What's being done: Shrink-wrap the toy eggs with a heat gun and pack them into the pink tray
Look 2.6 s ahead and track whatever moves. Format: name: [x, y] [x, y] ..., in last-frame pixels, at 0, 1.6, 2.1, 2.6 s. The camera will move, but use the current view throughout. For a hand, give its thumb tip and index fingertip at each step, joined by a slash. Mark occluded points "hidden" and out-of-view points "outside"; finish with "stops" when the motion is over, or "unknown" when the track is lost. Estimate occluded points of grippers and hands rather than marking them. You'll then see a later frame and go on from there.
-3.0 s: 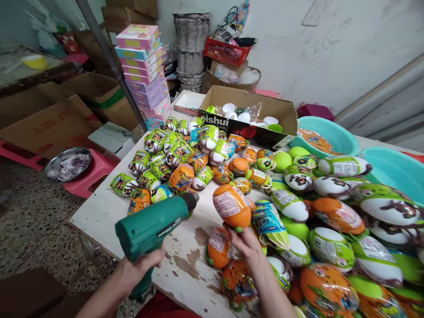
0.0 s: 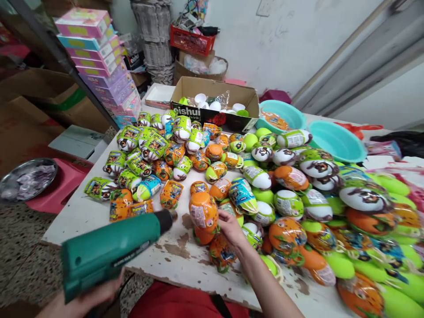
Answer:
green heat gun: [113, 252] [82, 236] [93, 278] [109, 233]
orange toy egg: hidden [175, 210] [172, 204] [176, 199]
left hand: [123, 284]/[122, 272] [100, 265]/[106, 263] [99, 296]/[108, 290] [131, 251]/[131, 253]
right hand: [211, 219]/[209, 211] [188, 210]/[188, 204] [176, 215]/[184, 210] [188, 211]/[185, 206]

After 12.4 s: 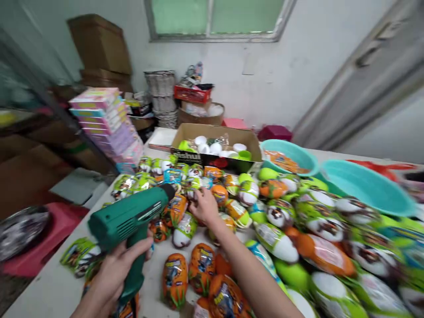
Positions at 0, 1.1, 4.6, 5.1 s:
green heat gun: [131, 216] hidden outside outside
white toy egg in green wrap: [193, 187] [204, 205] hidden hidden
orange toy egg: hidden hidden [201, 249] [211, 257]
right hand: [192, 203]/[192, 191] [209, 225]/[212, 222] [217, 247]/[216, 236] [226, 263]/[224, 253]

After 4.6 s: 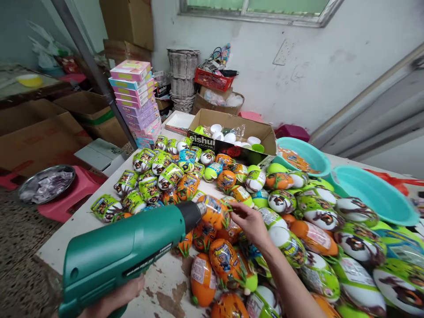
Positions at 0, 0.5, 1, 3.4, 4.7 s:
green heat gun: [126, 252] [154, 243] [177, 237] [130, 252] [172, 209]
orange toy egg: [213, 213] [220, 221] [245, 204] hidden hidden
orange toy egg: hidden hidden hidden [208, 228] [287, 194]
right hand: [228, 213]/[227, 206] [234, 226]/[231, 220] [260, 214]/[262, 213] [228, 223]/[222, 220] [299, 202]/[302, 197]

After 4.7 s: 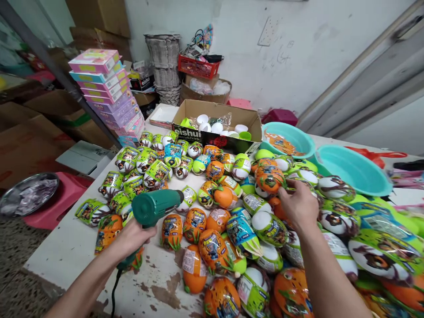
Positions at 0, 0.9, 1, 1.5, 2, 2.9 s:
green heat gun: [154, 208] [109, 219] [115, 221] [139, 221] [90, 255] [127, 266]
orange toy egg: [270, 179] [231, 191] [231, 191] [231, 191] [231, 191] hidden
white toy egg in green wrap: [186, 198] [178, 195] [181, 194] [183, 191] [191, 209] [195, 191]
left hand: [158, 229]/[158, 229] [125, 237]/[127, 238] [129, 240]/[130, 241] [143, 243]/[141, 249] [97, 289]/[104, 287] [131, 306]/[135, 296]
right hand: [281, 186]/[284, 180] [179, 201]/[175, 193] [182, 195]/[180, 187] [193, 191]/[190, 189] [206, 216]/[209, 210] [215, 207]/[215, 201]

